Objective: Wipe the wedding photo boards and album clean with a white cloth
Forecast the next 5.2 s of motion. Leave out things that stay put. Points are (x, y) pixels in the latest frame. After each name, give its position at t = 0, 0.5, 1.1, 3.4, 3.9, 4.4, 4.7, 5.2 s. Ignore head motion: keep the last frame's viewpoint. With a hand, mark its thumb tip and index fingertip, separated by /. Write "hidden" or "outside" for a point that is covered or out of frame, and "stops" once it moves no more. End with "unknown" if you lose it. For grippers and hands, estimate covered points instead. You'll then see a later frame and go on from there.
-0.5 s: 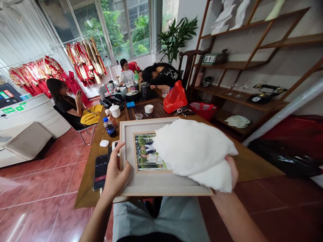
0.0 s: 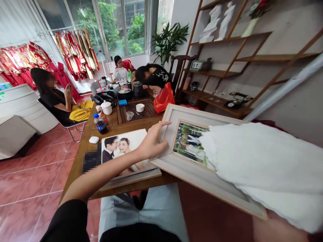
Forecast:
white cloth: hidden hidden (240, 169) hidden (130, 139) (135, 139) (137, 144) (139, 146)
white-framed garden wedding photo: (202, 149) (208, 149) (194, 146) (176, 142) stops
left hand: (163, 143)/(172, 124) (178, 138)/(189, 127) (171, 134)/(183, 126) (147, 188)/(153, 179) (146, 188)/(155, 186) (125, 164)/(125, 150) (123, 165)/(120, 145) (124, 169)/(120, 144)

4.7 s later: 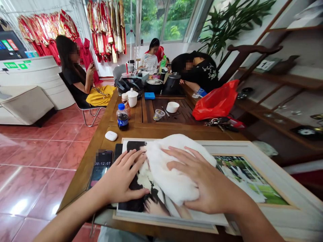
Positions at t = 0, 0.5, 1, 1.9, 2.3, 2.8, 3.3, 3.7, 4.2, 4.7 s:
white cloth: (177, 165) (179, 169) (175, 179) (170, 182) (186, 161) (185, 163) (174, 182) (187, 161) (188, 181) (192, 163)
left hand: (149, 193)/(148, 157) (151, 200)/(149, 156) (141, 175)/(147, 158) stops
right hand: (183, 197)/(168, 173) (179, 200)/(169, 173) (180, 220)/(163, 186) (178, 226)/(153, 186) (179, 188)/(164, 161) (181, 189)/(166, 164) (188, 224)/(162, 193) (183, 183)/(171, 161) (198, 213)/(179, 192) (188, 185)/(176, 163)

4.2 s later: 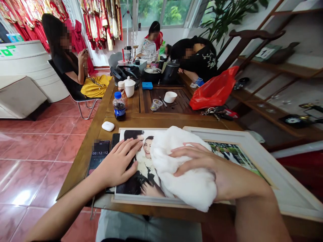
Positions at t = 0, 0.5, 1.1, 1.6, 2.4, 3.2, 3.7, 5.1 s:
white cloth: (183, 166) (187, 149) (192, 152) (197, 170) (167, 175) (166, 173) (190, 166) (184, 159)
right hand: (191, 194)/(174, 176) (183, 170)/(172, 150) (187, 165)/(177, 148) (204, 196)/(187, 173) (169, 209)/(149, 182) (159, 199)/(146, 173) (176, 179)/(170, 158) (172, 174)/(165, 153)

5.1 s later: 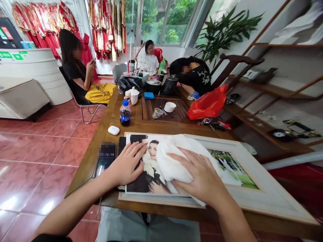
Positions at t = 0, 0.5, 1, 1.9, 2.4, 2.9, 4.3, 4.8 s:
white cloth: (186, 161) (174, 182) (188, 174) (192, 168) (175, 167) (180, 161) (187, 164) (187, 165)
left hand: (144, 163)/(150, 148) (144, 163)/(150, 148) (144, 163)/(149, 148) (145, 163)/(150, 147) (144, 163)/(150, 148) (144, 163)/(150, 148) (143, 162)/(148, 146) (130, 141)/(125, 131)
right hand: (175, 175)/(168, 156) (167, 213)/(154, 183) (179, 195)/(169, 172) (179, 183)/(173, 163) (169, 189)/(158, 166) (167, 177)/(161, 157) (178, 181)/(167, 160) (179, 183)/(168, 162)

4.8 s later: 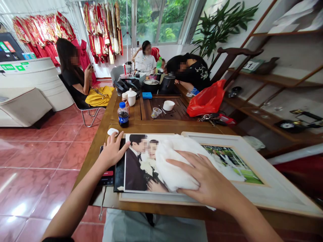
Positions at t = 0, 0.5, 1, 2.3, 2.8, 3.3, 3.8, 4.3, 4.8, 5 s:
left hand: (129, 142)/(124, 133) (137, 150)/(136, 138) (147, 166)/(147, 149) (146, 166)/(146, 150) (145, 165)/(146, 149) (130, 154)/(135, 140) (111, 167)/(117, 137) (140, 161)/(148, 148) stops
right hand: (179, 182)/(167, 161) (179, 182)/(166, 161) (172, 174)/(163, 154) (173, 177)/(163, 156) (171, 180)/(162, 158) (173, 177)/(165, 156) (173, 176)/(165, 156) (169, 183)/(157, 160) (176, 176)/(170, 156) (172, 186)/(162, 164)

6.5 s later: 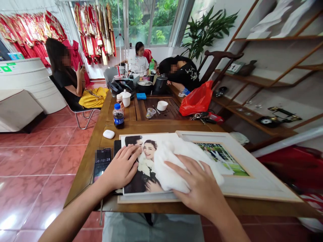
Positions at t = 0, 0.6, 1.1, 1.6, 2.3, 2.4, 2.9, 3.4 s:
white cloth: (184, 165) (192, 171) (171, 171) (186, 164) (188, 162) (180, 159) (183, 151) (162, 143)
right hand: (173, 182)/(165, 163) (181, 188)/(172, 169) (162, 190)/(152, 170) (176, 179)/(166, 161) (174, 170)/(167, 154) (167, 173)/(159, 156) (171, 162)/(166, 147) (151, 156)/(144, 141)

